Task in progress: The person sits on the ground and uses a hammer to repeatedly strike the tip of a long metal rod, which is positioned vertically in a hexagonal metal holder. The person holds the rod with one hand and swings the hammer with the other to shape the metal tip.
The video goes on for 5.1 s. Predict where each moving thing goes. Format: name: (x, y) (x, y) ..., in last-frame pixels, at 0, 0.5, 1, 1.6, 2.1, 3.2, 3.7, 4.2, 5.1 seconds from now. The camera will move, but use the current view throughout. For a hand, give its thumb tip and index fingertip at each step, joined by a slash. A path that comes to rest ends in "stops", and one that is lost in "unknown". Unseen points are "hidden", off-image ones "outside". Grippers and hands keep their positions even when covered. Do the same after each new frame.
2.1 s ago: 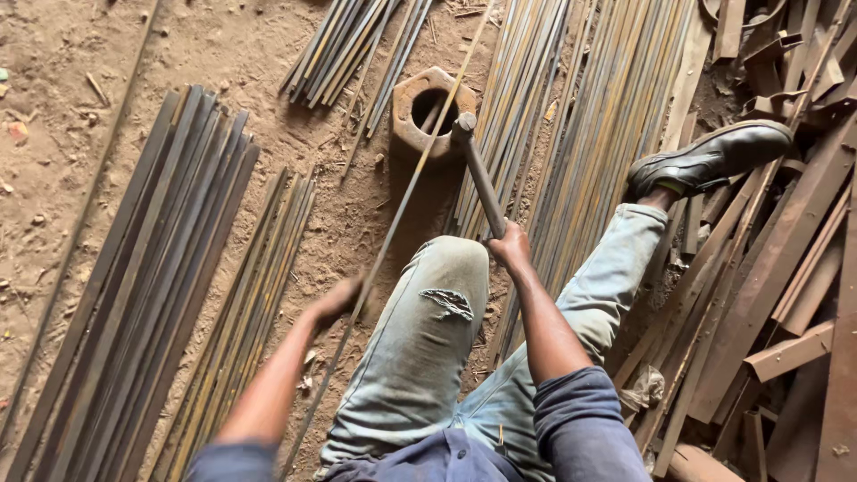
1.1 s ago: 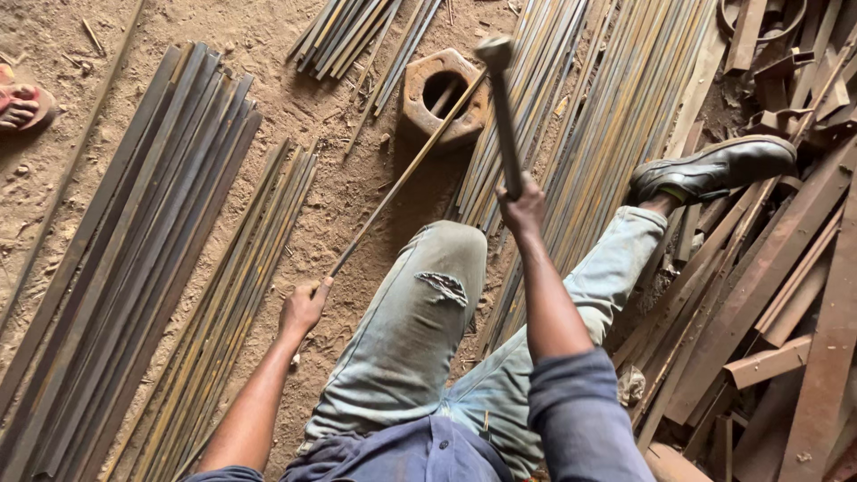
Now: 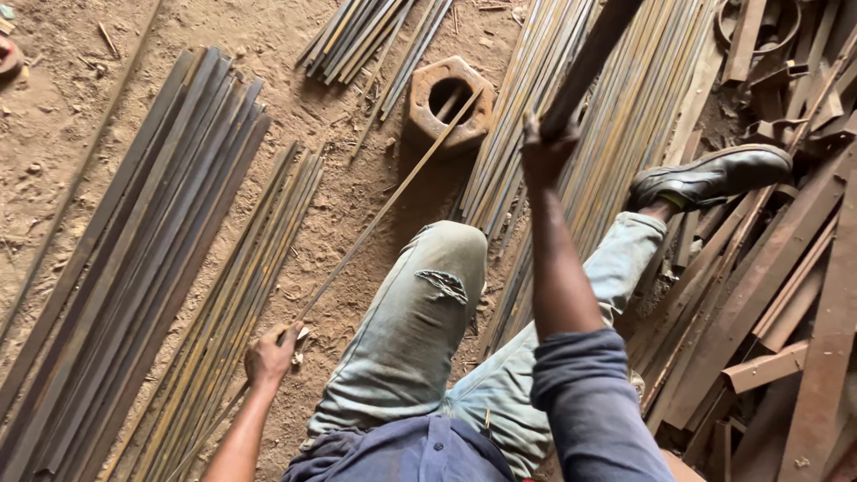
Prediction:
metal-handled hammer: (589, 60) (490, 157) (502, 152) (529, 215) (543, 232) (568, 226) (570, 223) (565, 237) (569, 237)
long thin metal rod: (325, 285) (294, 319) (209, 381) (239, 315) hidden hidden hidden hidden hidden
long thin metal rod: hidden hidden hidden hidden hidden hidden hidden (546, 165) (459, 83)
left hand: (296, 325)/(290, 343) (286, 340)/(273, 341) (212, 394)/(194, 403) (288, 278)/(273, 272) (277, 259)/(274, 260) (521, 257)/(508, 254) (477, 326)/(472, 328) (498, 275)/(489, 275) (354, 187)/(358, 194)
right hand: (527, 123)/(541, 121) (482, 214)/(495, 214) (508, 217)/(513, 210) (508, 259)/(517, 262) (522, 263)/(531, 271) (539, 258)/(545, 265) (537, 255)/(540, 261) stops

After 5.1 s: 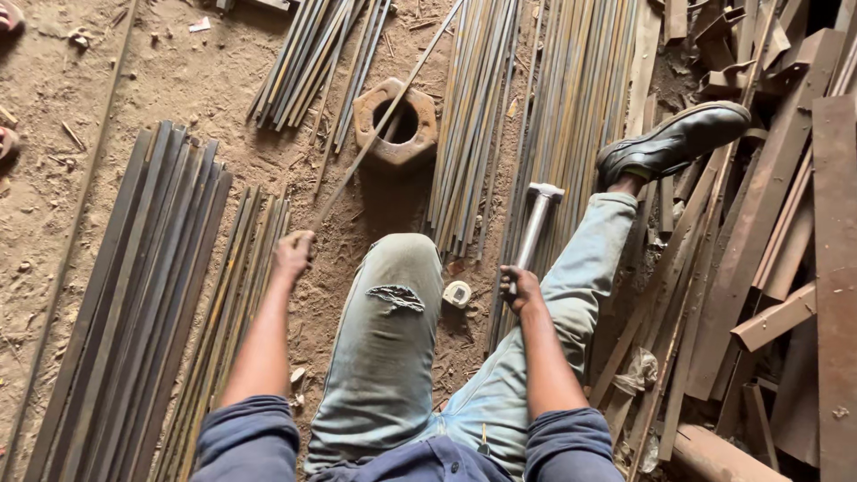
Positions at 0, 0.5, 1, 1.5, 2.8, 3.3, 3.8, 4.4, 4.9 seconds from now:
metal-handled hammer: (532, 234) (531, 236) (531, 236) (527, 246) (513, 214) (524, 89) (441, 114) (453, 166) (441, 184)
long thin metal rod: (388, 114) (382, 132) (473, 62) (515, 27) (383, 148) (395, 117) (378, 156) (399, 160) (400, 99)
left hand: (311, 234)/(316, 239) (329, 239)/(338, 250) (456, 146)/(490, 163) (516, 64)/(538, 103) (332, 297)/(320, 297) (353, 226)/(350, 219) (326, 288)/(323, 280) (337, 314)/(335, 308) (382, 214)/(376, 203)
right hand: (501, 264)/(505, 268) (502, 266)/(500, 267) (502, 268)/(499, 271) (502, 270)/(498, 274) (490, 270)/(499, 269) (476, 186)/(490, 180) (445, 183)/(450, 179) (468, 229)/(471, 212) (461, 242)/(467, 231)

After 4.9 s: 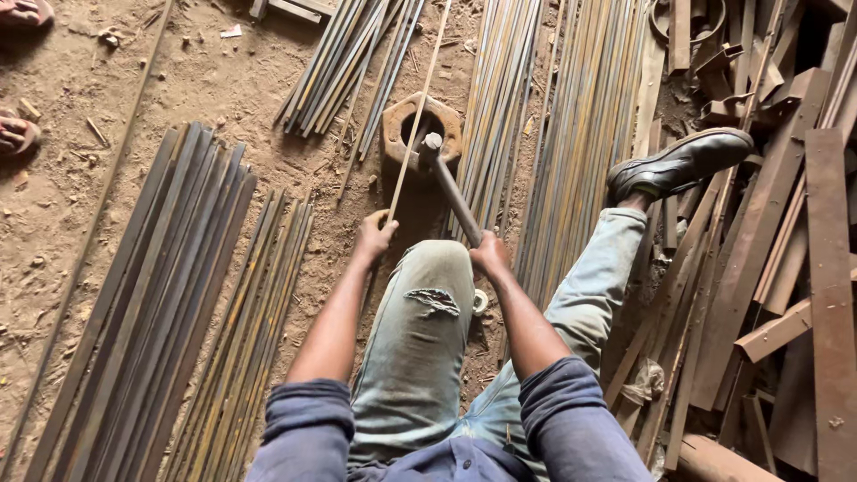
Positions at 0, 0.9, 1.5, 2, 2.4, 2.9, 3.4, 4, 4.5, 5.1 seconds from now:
metal-handled hammer: (455, 194) (443, 180) (450, 196) (461, 200) (490, 145) (444, 156) (472, 110) (449, 199) (445, 189) (462, 229)
long thin metal rod: (419, 110) (529, 76) (552, 62) (452, 107) (404, 130) (417, 116) (418, 122) (429, 113) (534, 55) (482, 89)
left hand: (397, 222)/(390, 211) (526, 131)/(568, 98) (539, 87)/(588, 145) (439, 167)/(454, 186) (385, 215)/(391, 228) (405, 170)/(406, 191) (397, 206)/(397, 228) (416, 199)/(418, 215) (531, 79)/(556, 97) (465, 105)/(503, 109)
right hand: (473, 252)/(479, 241) (461, 249)/(469, 241) (458, 247)/(467, 242) (461, 253)/(467, 254) (474, 222)/(485, 219) (459, 206)/(465, 203) (464, 176)/(473, 174) (458, 249)/(466, 251) (461, 250)/(470, 251) (457, 262)/(461, 260)

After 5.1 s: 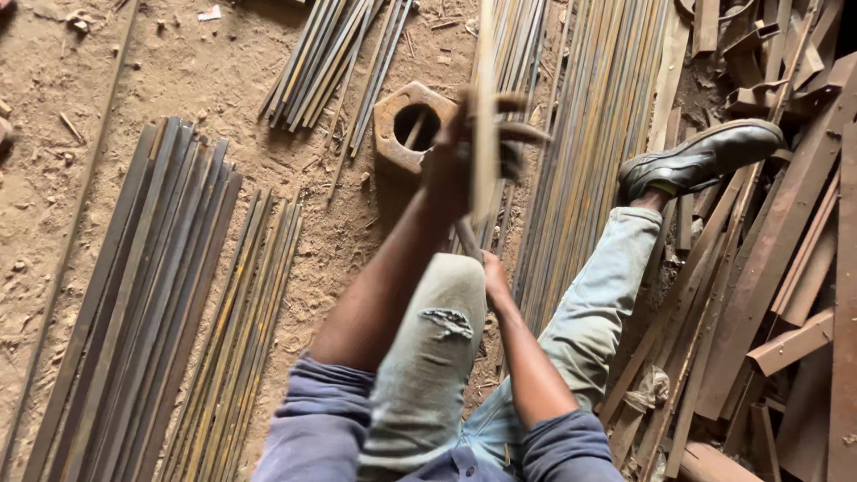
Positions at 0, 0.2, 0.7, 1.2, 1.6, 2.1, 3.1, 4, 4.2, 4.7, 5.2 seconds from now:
metal-handled hammer: (465, 230) (469, 213) (568, 94) (444, 139) (482, 99) (458, 195) (454, 182) (507, 147) (521, 107) (497, 99) (467, 165)
long thin metal rod: (486, 94) (423, 98) (400, 156) (400, 177) (399, 183) (406, 161) (585, 187) (416, 156) (405, 171) (401, 183) (397, 179)
left hand: (467, 112)/(510, 115) (408, 196)/(410, 208) (360, 275)/(359, 279) (352, 322)/(349, 325) (337, 347)/(339, 355) (350, 307)/(353, 313) (555, 147)/(591, 169) (360, 290)/(365, 295) (347, 319)/(352, 320) (333, 341)/(335, 339) (335, 337)/(333, 332)
right hand: (460, 264)/(464, 262) (471, 272)/(474, 267) (508, 165)/(532, 163) (459, 199)/(469, 193) (469, 156)/(481, 158) (463, 244)/(472, 239) (470, 246)/(480, 240) (492, 222)/(502, 219) (491, 176)/(504, 167) (478, 174)/(490, 175) (479, 233)/(483, 214)

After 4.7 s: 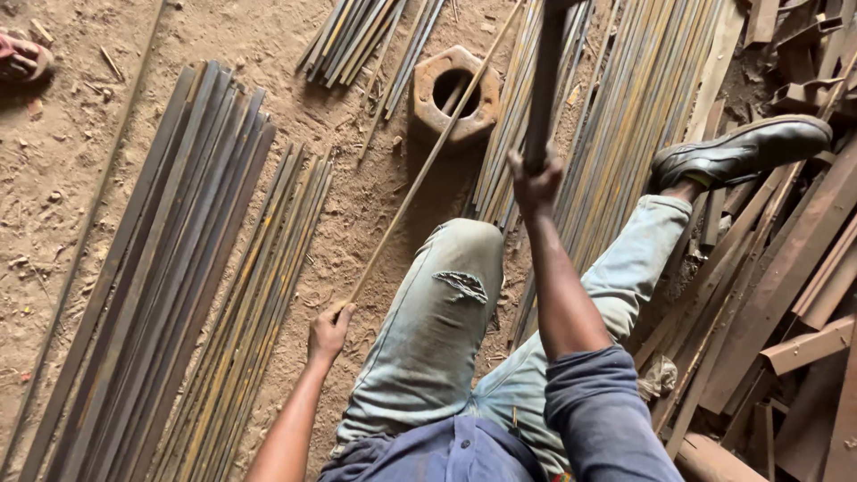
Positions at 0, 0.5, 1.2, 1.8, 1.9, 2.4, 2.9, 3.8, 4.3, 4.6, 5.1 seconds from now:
metal-handled hammer: (545, 78) (503, 145) (499, 169) (496, 161) (495, 162) (495, 162) (499, 175) (503, 172) (551, 98) (510, 100) (493, 166)
long thin metal rod: (433, 157) (429, 152) (484, 96) (675, 52) (681, 53) (678, 52) (509, 92) (476, 80) (442, 121) (437, 140) (453, 87)
left hand: (350, 306)/(351, 305) (352, 303)/(350, 298) (437, 217)/(438, 227) (647, 101)/(703, 109) (652, 95)/(709, 112) (656, 94)/(700, 128) (486, 143)/(495, 162) (422, 164)/(419, 179) (372, 238)/(375, 242) (364, 261)/(364, 261) (401, 188)/(395, 170)
right hand: (515, 154)/(528, 157) (505, 216)/(511, 198) (509, 234)/(517, 224) (503, 225)/(510, 217) (504, 225)/(511, 218) (507, 222)/(515, 217) (504, 235)/(514, 226) (511, 238)/(519, 221) (524, 176)/(535, 169) (509, 170)/(518, 160) (500, 232)/(507, 222)

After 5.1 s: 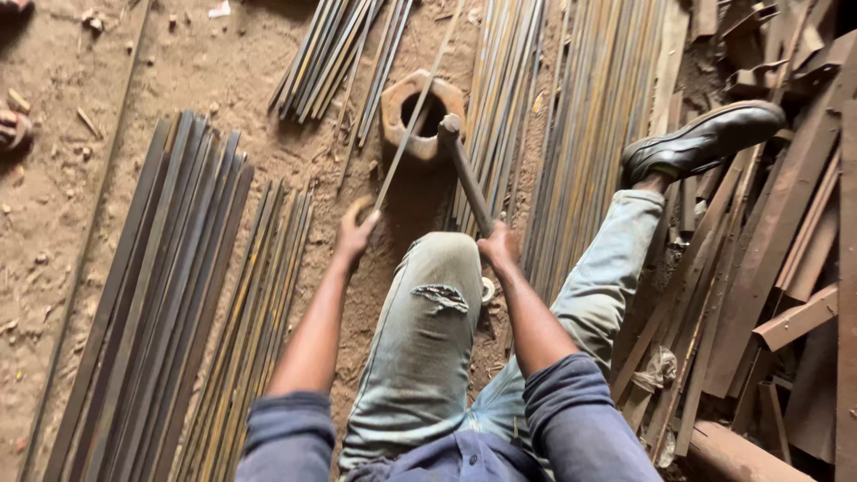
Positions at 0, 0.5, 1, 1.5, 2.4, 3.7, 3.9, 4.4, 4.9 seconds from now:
metal-handled hammer: (467, 178) (470, 177) (460, 153) (467, 172) (462, 158) (476, 168) (465, 187) (467, 178) (465, 160)
long thin metal rod: (418, 107) (419, 114) (537, 100) (613, 73) (571, 65) (433, 94) (431, 88) (455, 99) (578, 58)
left hand: (379, 210)/(372, 194) (380, 229)/(383, 241) (520, 174)/(555, 125) (594, 106)/(634, 147) (569, 122)/(586, 158) (417, 156)/(421, 183) (414, 156)/(412, 177) (432, 222)/(435, 238) (562, 109)/(606, 128)
right hand: (483, 242)/(488, 231) (485, 243)/(489, 233) (479, 237)/(482, 228) (483, 236)/(485, 229) (483, 231)/(481, 231) (486, 227)/(488, 215) (488, 238)/(494, 226) (481, 239)/(487, 228) (477, 229)/(488, 214)

